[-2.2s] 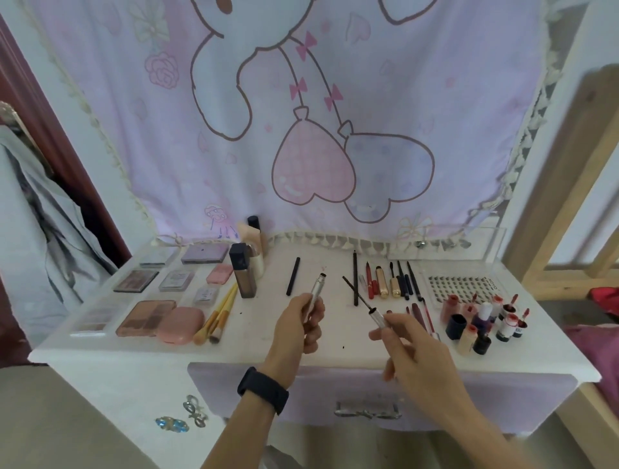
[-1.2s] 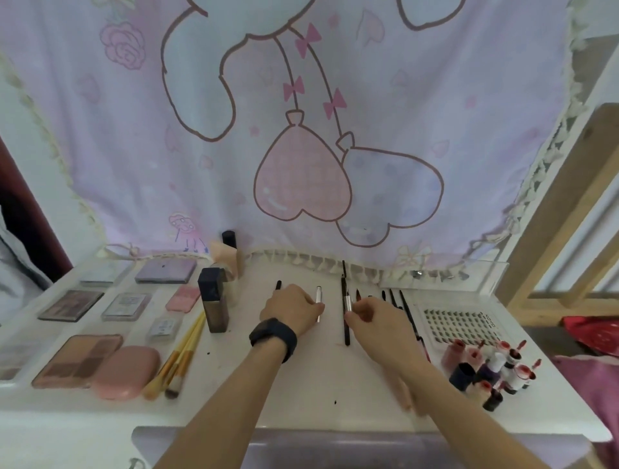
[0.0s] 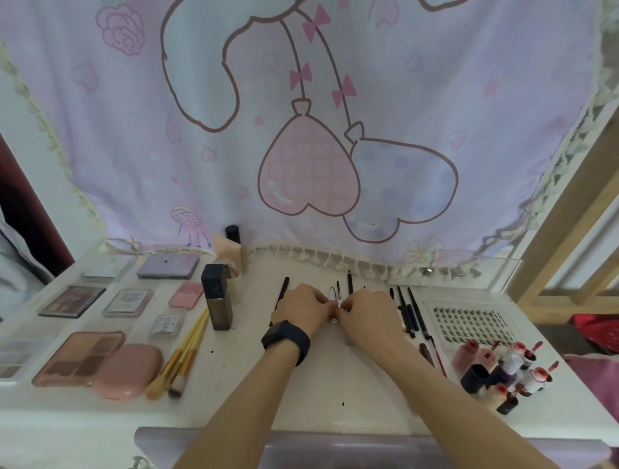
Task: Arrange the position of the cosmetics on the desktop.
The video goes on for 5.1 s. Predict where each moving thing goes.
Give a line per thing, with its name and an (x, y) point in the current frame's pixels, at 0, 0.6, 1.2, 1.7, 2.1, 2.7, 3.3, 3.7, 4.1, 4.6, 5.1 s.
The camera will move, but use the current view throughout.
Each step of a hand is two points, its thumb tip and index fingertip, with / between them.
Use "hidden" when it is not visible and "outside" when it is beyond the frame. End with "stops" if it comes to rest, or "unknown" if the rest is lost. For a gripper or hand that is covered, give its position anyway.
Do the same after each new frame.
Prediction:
black eyeliner pencil: (281, 294) (281, 294) (285, 290) (283, 304) (298, 340) (386, 421) (323, 348) (302, 333) (293, 318) (296, 307) (310, 301)
black eyeliner cap: hidden hidden hidden hidden hidden (422, 414) (473, 365) (414, 372) (397, 350) (359, 343) (355, 345)
left hand: (335, 298)/(330, 308) (336, 296)/(332, 312) (294, 302)/(285, 283) (271, 318)/(268, 319) (280, 368)/(285, 358) (363, 424)/(357, 406) (290, 363)/(304, 378) (310, 360)/(313, 362) (297, 331)/(297, 331) (299, 313)/(292, 313) (316, 299)/(305, 307)
right hand: (337, 302)/(343, 316) (346, 304)/(344, 309) (356, 364)/(352, 342) (363, 426)/(362, 394) (360, 424)/(359, 394) (423, 390)/(450, 457) (495, 357)/(511, 428) (433, 390)/(420, 397) (398, 366)/(393, 361) (360, 358)/(356, 355) (357, 361)/(353, 357)

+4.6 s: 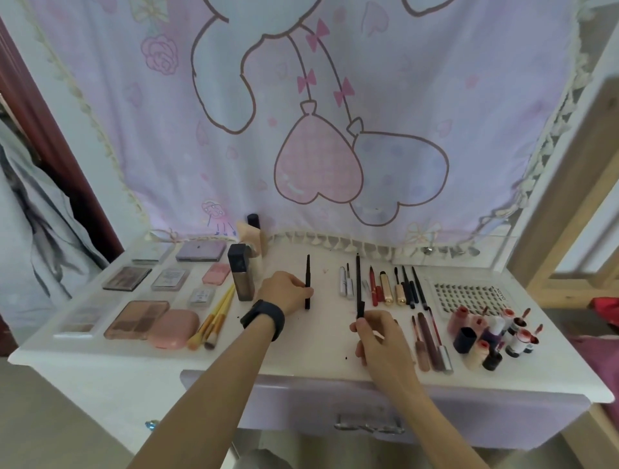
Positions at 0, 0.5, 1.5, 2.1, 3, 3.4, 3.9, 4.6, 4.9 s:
black eyeliner pencil: (308, 282) (320, 277) (317, 273) (321, 274) (325, 278) stops
black eyeliner cap: (361, 309) (358, 311) (325, 280) (330, 282) stops
square glass foundation bottle: (243, 282) (243, 282) (243, 282) (243, 282) (243, 282) (243, 282) (243, 281) (321, 356) (345, 390)
dark square cap: (238, 256) (238, 256) (238, 256) (238, 256) (238, 256) (238, 256) (239, 257) (310, 313) (356, 344)
left hand: (311, 287)/(305, 288) (326, 276)/(316, 283) (316, 272)/(312, 278) (320, 273)/(317, 275) (323, 276)/(321, 278) (268, 287)/(266, 282) (255, 277)/(226, 266) (322, 342)/(319, 326) (359, 369)/(359, 349)
right hand: (360, 320)/(357, 317) (357, 322)/(354, 319) (329, 280)/(335, 283) (351, 337)/(349, 328) (348, 338)/(347, 331) (349, 354)/(353, 334) (345, 381)/(361, 352) (356, 369)/(359, 340) (387, 330)/(372, 329)

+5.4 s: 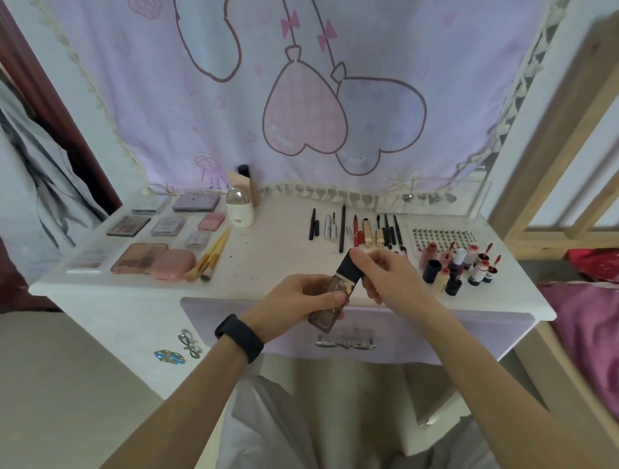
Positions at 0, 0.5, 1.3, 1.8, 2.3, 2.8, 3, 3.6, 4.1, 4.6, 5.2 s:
square glass foundation bottle: (331, 303) (330, 280) (312, 257) (271, 243) (259, 220) (273, 190) (281, 189) stops
dark square cap: (351, 266) (347, 263) (330, 243) (344, 196) (310, 205) (311, 185) (307, 188) (304, 196) stops
left hand: (347, 294)/(349, 284) (334, 293)/(337, 275) (307, 275)/(315, 256) (275, 266)/(277, 245) (277, 232)/(269, 217) (289, 200)/(281, 186) (294, 196)/(282, 184) (290, 202)/(284, 188) (286, 199)/(283, 184) (290, 218)/(269, 197) (258, 213)/(225, 195)
right hand: (353, 247)/(355, 268) (339, 242)/(358, 272) (322, 225)/(350, 248) (350, 173)/(349, 209) (313, 200)/(309, 205) (307, 184)/(316, 183) (304, 189)/(312, 184) (304, 201)/(312, 202) (301, 200)/(309, 200) (305, 193)/(309, 188) (318, 292)/(339, 267)

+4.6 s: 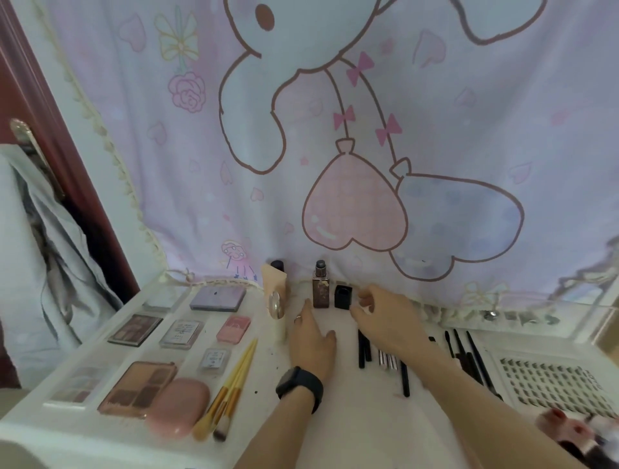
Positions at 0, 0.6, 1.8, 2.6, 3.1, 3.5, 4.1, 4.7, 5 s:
white rounded bottle: (278, 327) (278, 327) outside outside outside outside (346, 467) (361, 456) (337, 425)
clear domed cap: (277, 305) (277, 305) (423, 456) outside outside outside (389, 449) (395, 423) (400, 387)
left hand: (331, 330)/(305, 298) (294, 329)/(254, 303) (390, 467)/(395, 452) (390, 453)/outside (369, 436)/outside (361, 431)/(361, 465) outside/(363, 448) (374, 468)/(369, 437) (316, 394)/(365, 415)
right hand: (354, 305)/(357, 295) outside/(413, 434) (453, 448)/(421, 463) outside outside/(405, 463) outside outside/(380, 456) (397, 442)/(384, 409) (406, 402)/(394, 372)

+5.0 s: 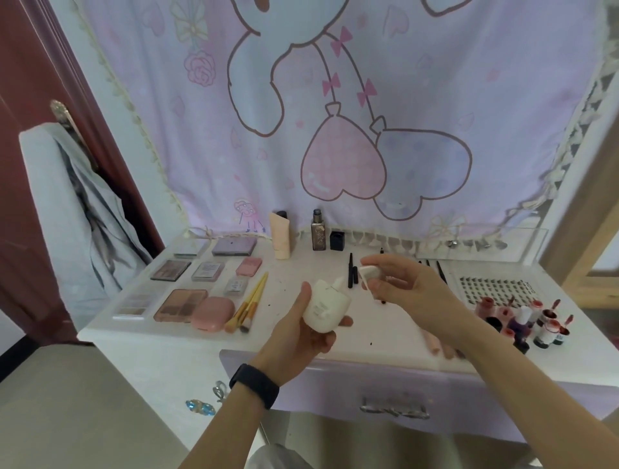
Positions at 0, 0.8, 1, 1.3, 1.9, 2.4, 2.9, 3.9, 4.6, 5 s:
white rounded bottle: (326, 307) (315, 251) stops
clear domed cap: (368, 277) (348, 255) (344, 249) (341, 258) stops
peach cosmetic tube: (280, 233) (280, 233) (280, 233) (280, 233) (280, 233) (280, 233) (280, 233) (270, 221) (333, 313) (358, 322)
peach tube cap: (282, 254) hidden hidden hidden hidden hidden hidden hidden (361, 327) (392, 336)
left hand: (310, 283)/(346, 301) (323, 253)/(315, 243) (319, 252)/(312, 238) (315, 252)/(308, 237) (315, 255)/(310, 238) (312, 256)/(299, 235) (282, 240)/(263, 226) (284, 224)/(264, 224) (337, 305)/(336, 307) (340, 310)/(318, 305)
right hand: (370, 282)/(363, 264) (340, 251)/(342, 241) (336, 244)/(338, 237) (338, 253)/(335, 250) (343, 254)/(338, 249) (340, 253)/(341, 243) (353, 332)/(368, 304) (352, 350)/(379, 324) (363, 334)/(370, 308) (387, 327)/(385, 329)

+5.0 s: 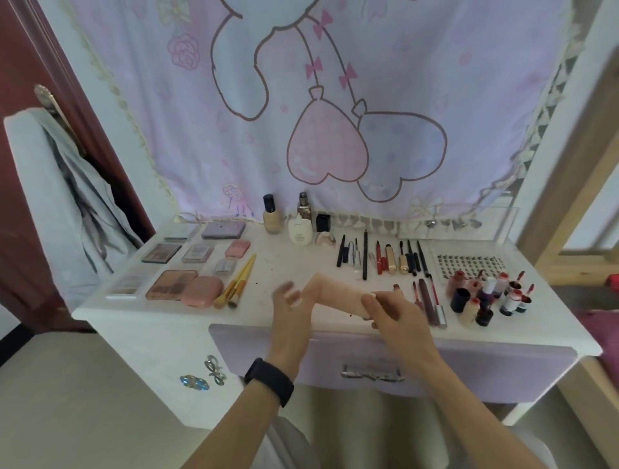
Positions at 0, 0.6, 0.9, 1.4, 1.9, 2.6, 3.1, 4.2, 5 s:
peach cosmetic tube: (338, 294) (344, 310) (340, 308) (331, 305) (299, 274) (298, 261) (295, 257) (294, 256) (290, 266)
peach tube cap: (368, 307) (363, 306) (359, 300) (358, 295) (357, 280) (332, 247) (326, 243) (320, 258) (320, 258)
left hand: (319, 282)/(300, 280) (356, 316)/(344, 300) (348, 314)/(338, 296) (341, 310)/(333, 292) (309, 271)/(308, 269) (303, 252)/(290, 252) (295, 252)/(283, 249) (289, 253)/(283, 249) (277, 230)/(268, 225)
right hand: (362, 296)/(361, 299) (367, 294)/(363, 315) (361, 294)/(350, 294) (357, 302)/(352, 286) (357, 284)/(354, 270) (332, 248)/(338, 244) (328, 240)/(330, 237) (330, 256)/(330, 237) (339, 322)/(362, 304)

